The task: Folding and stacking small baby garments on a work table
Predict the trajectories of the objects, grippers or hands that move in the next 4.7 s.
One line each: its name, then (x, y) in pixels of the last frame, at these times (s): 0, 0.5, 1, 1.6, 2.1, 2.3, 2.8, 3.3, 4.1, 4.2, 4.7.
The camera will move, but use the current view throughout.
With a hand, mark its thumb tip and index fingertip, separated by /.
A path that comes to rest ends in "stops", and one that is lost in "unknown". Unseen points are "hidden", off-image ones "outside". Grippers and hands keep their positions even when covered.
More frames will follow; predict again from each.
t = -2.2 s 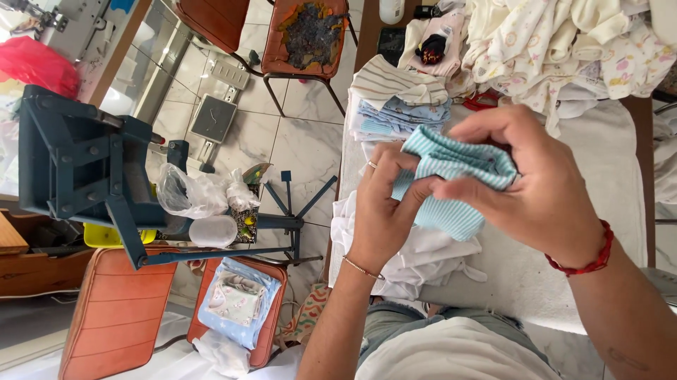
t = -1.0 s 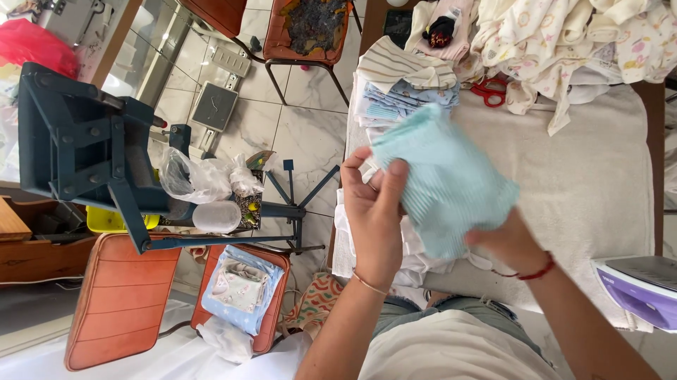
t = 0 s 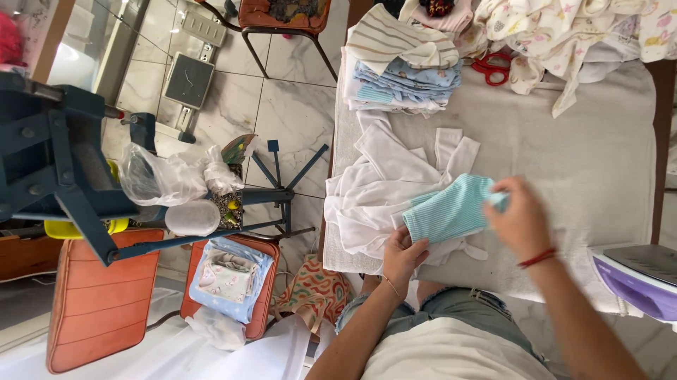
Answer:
turquoise striped baby pants: (453, 209) (443, 209) (452, 206) (441, 221) (457, 209) (449, 210) (435, 212) (427, 225) (438, 212) (452, 211) (448, 216)
white bodysuit with turquoise pocket: (381, 211) (381, 211) (381, 211) (381, 211) (381, 211) (381, 211) (381, 211) (381, 211) (381, 211) (381, 211) (401, 214)
left hand: (425, 241)/(417, 225) (422, 229)/(415, 226) (435, 235)/(427, 227) (380, 260)/(368, 249) (455, 225)/(460, 195) (445, 229)/(455, 199) (464, 208)/(454, 211) (452, 209)/(450, 194) (427, 244)/(409, 238) (459, 231)/(450, 228) (369, 220)/(355, 202)
right hand: (494, 202)/(499, 191) (472, 202)/(467, 198) (456, 220)/(464, 203) (521, 189)/(508, 197) (493, 205)/(510, 197) (446, 232)/(439, 222) (501, 212)/(509, 204) (430, 239)/(432, 213) (444, 237)/(438, 214) (489, 208)/(459, 214) (455, 213)/(474, 204)

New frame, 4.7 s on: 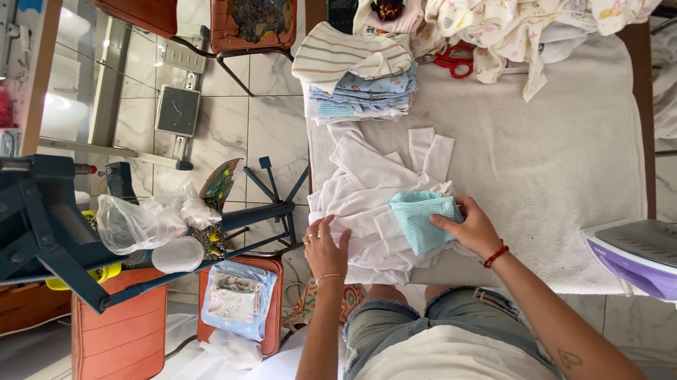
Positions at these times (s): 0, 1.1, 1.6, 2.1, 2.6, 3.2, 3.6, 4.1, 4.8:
turquoise striped baby pants: (425, 220) (406, 192) (433, 195) hidden hidden hidden hidden hidden hidden
white bodysuit with turquoise pocket: (372, 227) (428, 214) (432, 217) (388, 222) (394, 222) (388, 226) (390, 221) (379, 232) (384, 232)
left hand: (349, 233)/(333, 216) (425, 226)/(431, 208) (440, 238)/(414, 226) (384, 273)/(396, 257) (376, 237)/(378, 240) (360, 230)/(364, 239) (376, 199)/(382, 207) (368, 211)/(370, 202) (366, 249)/(364, 248)
right hand: (430, 217)/(451, 203) (451, 219)/(454, 202) (452, 204)/(450, 210) (434, 198)/(425, 213) (428, 233)/(424, 231) (434, 225)/(430, 232) (414, 196)/(414, 205) (433, 196)/(434, 196) (440, 217)/(434, 232)

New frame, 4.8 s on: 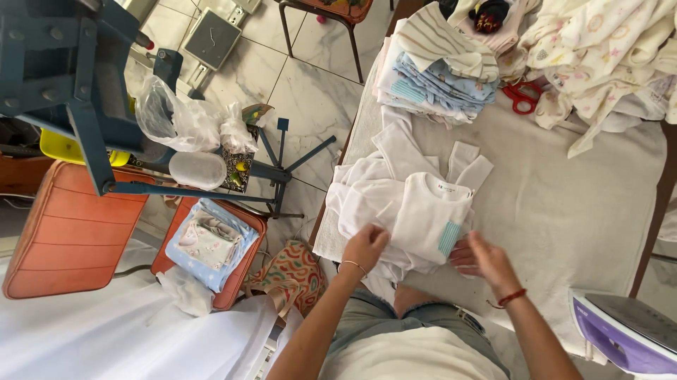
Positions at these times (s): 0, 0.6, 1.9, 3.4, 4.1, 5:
white bodysuit with turquoise pocket: (432, 217) (425, 225) (201, 233) stops
white baby shirt with orange bear: hidden hidden hidden (396, 208) (450, 181) (494, 179)
left hand: (390, 231)/(385, 231) (385, 240)/(373, 232) (182, 244)/(175, 249) (384, 239)/(378, 216) (394, 166)/(387, 154) (425, 149)/(400, 155)
right hand: (476, 226)/(459, 239) (423, 250)/(427, 236) (185, 237)/(193, 223) (430, 261)/(435, 245) (512, 161)/(514, 167) (567, 143)/(566, 149)

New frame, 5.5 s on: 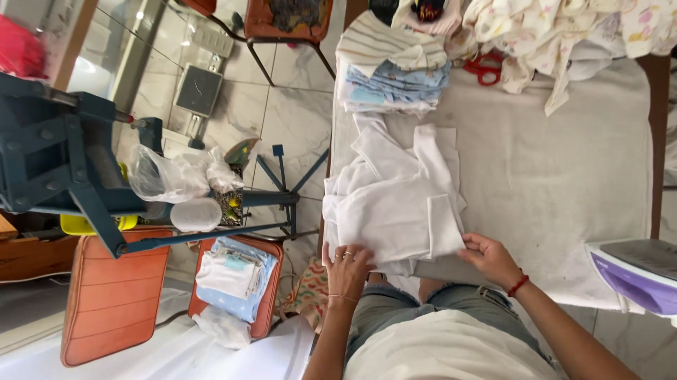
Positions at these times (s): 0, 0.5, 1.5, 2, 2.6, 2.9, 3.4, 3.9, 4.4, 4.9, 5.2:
white baby shirt with orange bear: (400, 220) (398, 212) (398, 208) (394, 210) (395, 215) (397, 208) (407, 209) (409, 213) (425, 196) (436, 196) (487, 192)
left hand: (372, 260)/(370, 257) (431, 166)/(416, 163) (437, 194)/(450, 187) (437, 215)/(434, 181) (367, 242)/(354, 244) (369, 244)/(361, 238) (374, 237)/(375, 226) (398, 220)/(381, 190) (442, 238)/(411, 199) (453, 218)/(425, 207) (488, 239)/(490, 213)
right hand: (458, 248)/(456, 237) (435, 241)/(430, 221) (450, 198)/(464, 195) (439, 200)/(447, 183) (392, 232)/(375, 214) (384, 229)/(377, 207) (405, 220)/(411, 204) (396, 203)/(386, 191) (432, 202)/(429, 191) (444, 204)/(462, 197) (494, 193)/(490, 199)

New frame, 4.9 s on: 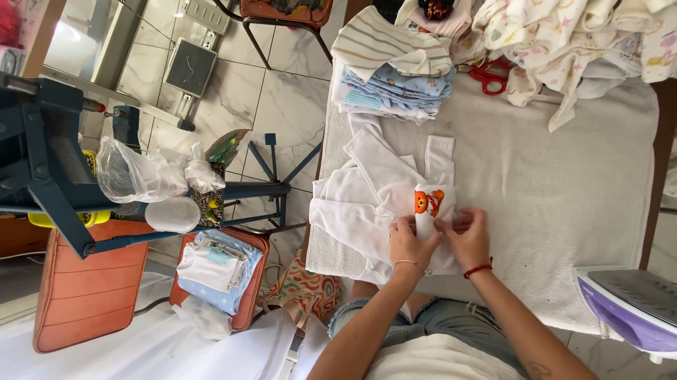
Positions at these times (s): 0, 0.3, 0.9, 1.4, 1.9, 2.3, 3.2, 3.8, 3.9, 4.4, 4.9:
white baby shirt with orange bear: (429, 211) (482, 213) (504, 223) (518, 226) (518, 226) (518, 226) (518, 226) (518, 226) (518, 226) hidden hidden
white baby pants: (368, 206) (368, 206) (393, 211) (440, 252) (418, 304) (414, 249) (483, 370) (524, 292) (570, 224) (517, 221) (544, 220)
white knotted hat with red lettering: hidden hidden hidden hidden (412, 231) (412, 231) (412, 231) (412, 231) (412, 231) (421, 227) (478, 260)
left hand: (445, 237)/(417, 221) (479, 263)/(483, 237) (412, 261)/(427, 243) (394, 246)/(405, 244) (426, 250)/(413, 243) (409, 237)/(389, 225) outside/(463, 378) (441, 274)/(446, 260) (402, 232)/(405, 226) (406, 235)/(390, 224) (457, 295)/(445, 294)
right hand: (437, 221)/(457, 214) (490, 216)/(485, 220) (505, 225)/(540, 206) (437, 279)/(469, 209) (438, 273)/(430, 254) (431, 231)/(436, 190) (488, 348)/(477, 323) (512, 306)/(490, 278) (552, 257)/(549, 223) (463, 260)/(482, 230) (585, 247)/(488, 216)

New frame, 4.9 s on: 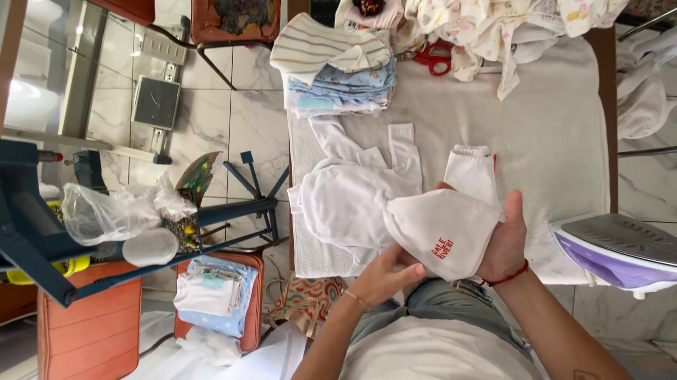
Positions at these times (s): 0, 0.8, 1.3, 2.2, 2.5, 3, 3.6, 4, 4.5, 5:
white knotted hat with red lettering: (442, 232) (479, 247) (471, 243) (472, 199) (467, 193) (471, 184) (452, 195) (283, 297) (168, 373) (186, 328)
left hand: (430, 269)/(423, 271) (442, 241)/(429, 228) (450, 254)/(453, 230) (451, 221)/(445, 228) (456, 212)/(444, 186) (466, 208)/(442, 175) (437, 207)/(422, 203) (256, 356)/(266, 306) (163, 376)/(165, 370) (185, 324)/(189, 328)
right hand: (531, 199)/(441, 188) (575, 222)/(509, 257) (504, 253)/(496, 238) (452, 170)/(455, 167) (459, 161)/(467, 151) (470, 193)/(476, 166) (457, 207)/(453, 194) (306, 283)/(307, 268) (185, 371)/(183, 346) (242, 329)/(245, 318)

